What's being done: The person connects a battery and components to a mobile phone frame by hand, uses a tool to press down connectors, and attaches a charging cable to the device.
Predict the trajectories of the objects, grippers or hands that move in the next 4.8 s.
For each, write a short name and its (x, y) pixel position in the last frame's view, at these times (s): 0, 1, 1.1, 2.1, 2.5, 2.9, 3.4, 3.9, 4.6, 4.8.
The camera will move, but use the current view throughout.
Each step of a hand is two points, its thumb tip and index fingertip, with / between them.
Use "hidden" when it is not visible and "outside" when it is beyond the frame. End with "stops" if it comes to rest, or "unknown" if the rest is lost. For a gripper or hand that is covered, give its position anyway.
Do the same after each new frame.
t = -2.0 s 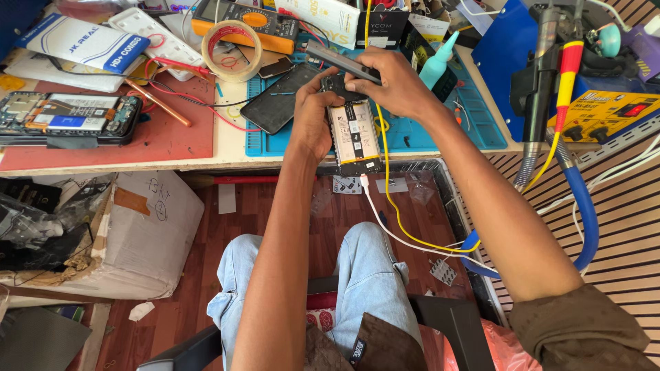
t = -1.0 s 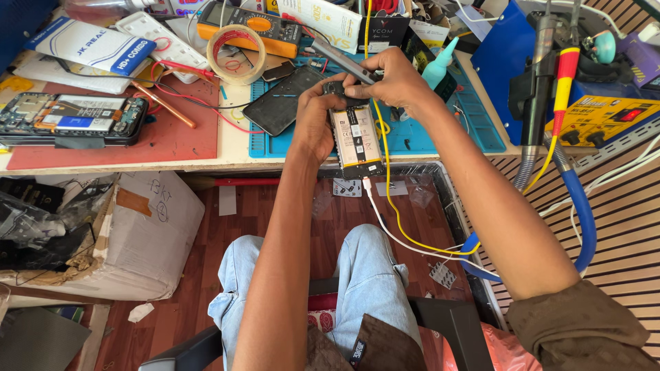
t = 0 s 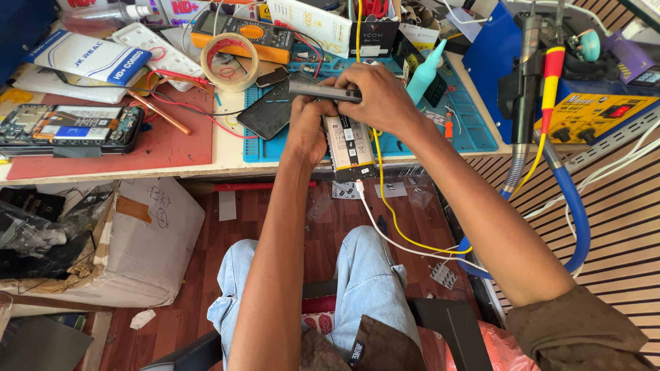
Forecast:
gray pen-shaped screwdriver: (327, 92) (334, 78) (329, 77) (370, 56) (402, 51) (407, 58) (407, 63) (400, 62) (392, 60) (389, 58)
right hand: (343, 105)/(347, 94) (338, 98)/(342, 88) (337, 95)/(345, 80) (370, 67)/(359, 52) (385, 62)/(394, 41) (381, 70)/(396, 52) (388, 68)/(399, 52) (379, 70)/(395, 51) (364, 76)/(374, 54) (357, 77)/(366, 56)

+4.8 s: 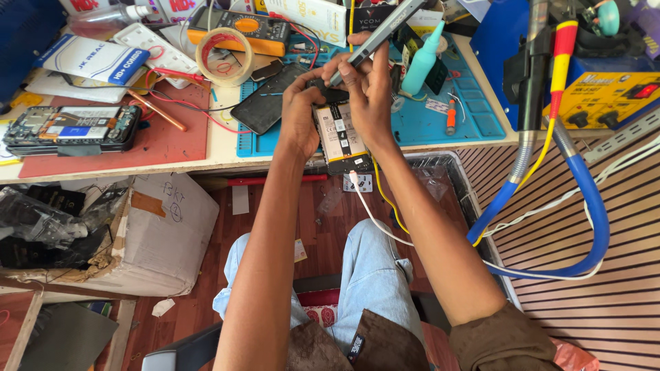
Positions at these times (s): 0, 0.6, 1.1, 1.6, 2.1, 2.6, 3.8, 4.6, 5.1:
gray pen-shaped screwdriver: (375, 39) (338, 30) (348, 28) (344, 30) (340, 28) (275, 29) (213, 95) (323, 79) (319, 83)
left hand: (322, 97)/(328, 71) (323, 93)/(326, 70) (305, 74)/(322, 72) (302, 75)/(326, 74) (306, 79)/(321, 69) (326, 95)/(323, 68) (308, 77)/(320, 72) (308, 82)/(320, 59) (297, 74)/(319, 59)
right hand: (341, 61)/(352, 39) (317, 59)/(323, 41) (322, 63)/(327, 46) (318, 63)/(324, 50) (313, 64)/(320, 48) (277, 54)/(276, 44) (240, 98)/(240, 78) (325, 98)/(326, 88) (323, 98)/(323, 86)

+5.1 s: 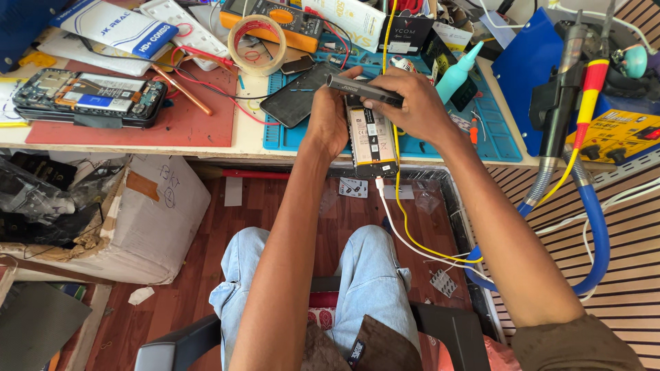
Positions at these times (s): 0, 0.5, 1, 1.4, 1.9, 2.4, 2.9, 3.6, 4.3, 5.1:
open phone with exposed battery: (371, 132) (371, 130) (371, 128) (372, 129) (371, 133) (371, 133) (368, 132) (371, 134) (369, 141) (386, 156)
gray pen-shaped screwdriver: (365, 91) (359, 85) (387, 70) (433, 48) (439, 58) (436, 58) (413, 44) (420, 48) (415, 52) (437, 71)
left hand: (339, 79)/(360, 68) (350, 90)/(358, 69) (363, 101)/(362, 71) (364, 101)/(355, 70) (355, 103)/(361, 69) (355, 103)/(360, 70) (355, 105)/(360, 71) (357, 106)/(363, 73) (358, 110)/(369, 78) (385, 113)/(400, 97)
right hand: (367, 106)/(368, 94) (367, 107)/(366, 91) (395, 101)/(376, 76) (421, 56)/(426, 40) (402, 78)/(413, 61) (395, 78)/(408, 64) (375, 78)/(385, 60) (380, 80)/(392, 63) (381, 83)/(391, 62) (401, 97)/(406, 88)

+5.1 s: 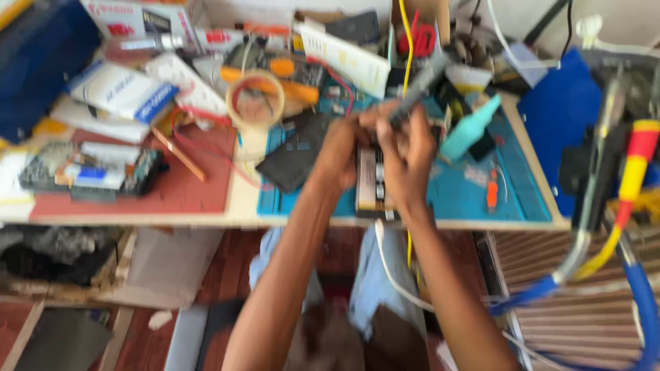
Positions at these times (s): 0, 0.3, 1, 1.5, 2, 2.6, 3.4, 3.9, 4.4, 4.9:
open phone with exposed battery: (374, 175) (358, 148) (358, 136) (365, 136) (368, 144) (368, 144) (367, 133) (365, 132) (365, 136) (363, 137)
gray pen-shaped screwdriver: (417, 93) (390, 63) (402, 39) (349, 26) (267, 103) (269, 92) (389, 26) (404, 74) (407, 82) (412, 75)
left hand: (370, 131)/(385, 112) (345, 124)/(355, 93) (344, 113)/(355, 78) (358, 113)/(364, 90) (354, 111)/(355, 94) (364, 113)/(360, 86) (367, 108)/(371, 87) (372, 97)/(369, 78) (375, 103)/(369, 81) (374, 102)/(369, 80)
right hand: (380, 122)/(385, 111) (359, 96)/(363, 78) (358, 73)/(364, 64) (336, 55)/(339, 45) (292, 105)/(285, 89) (298, 111)/(294, 104) (380, 59)/(385, 60) (380, 79)/(386, 77) (378, 85)/(382, 84) (379, 91)/(379, 80)

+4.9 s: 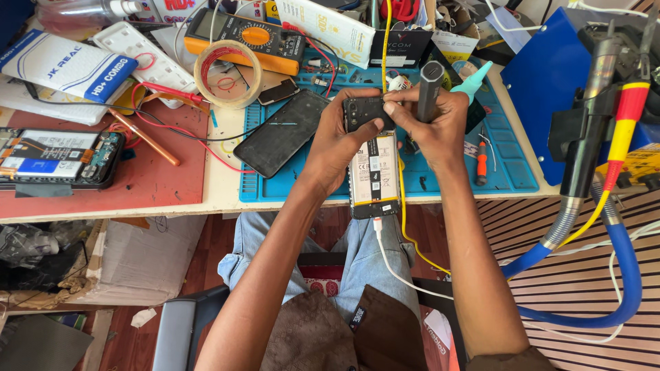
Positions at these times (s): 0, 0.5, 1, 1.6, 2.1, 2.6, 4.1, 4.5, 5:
gray pen-shaped screwdriver: (428, 91) (420, 93) (427, 87) (411, 93) (441, 49) (483, 59) (464, 70) stops
right hand: (389, 107)/(391, 95) (388, 105)/(390, 97) (389, 104)/(391, 96) (386, 102)/(388, 96) (416, 91)/(424, 48) (437, 87)/(454, 54) (409, 98)/(425, 78) stops

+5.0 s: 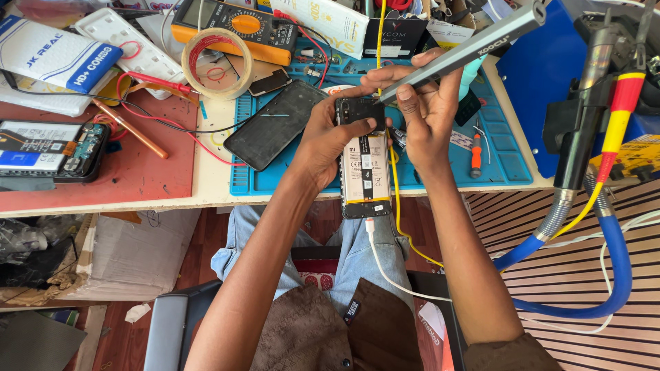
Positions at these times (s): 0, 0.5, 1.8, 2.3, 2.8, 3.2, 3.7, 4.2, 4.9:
gray pen-shaped screwdriver: (459, 55) (458, 53) (246, 67) (248, 67) (361, 50) (370, 94) (358, 103) (350, 110) (347, 112)
left hand: (375, 125)/(373, 92) (376, 128)/(375, 93) (370, 123)/(368, 99) (374, 121)/(372, 99) (360, 104)/(371, 95) (306, 70)/(373, 91) (296, 67)/(377, 78) (283, 72)/(374, 77) (280, 70)/(376, 74)
right hand: (403, 87)/(418, 65) (404, 87)/(418, 64) (272, 99)/(284, 61) (271, 104)/(286, 62) (358, 82)/(364, 81) (357, 111)/(366, 95) (352, 118)/(353, 105) (365, 115)/(345, 97) (369, 108)/(344, 102)

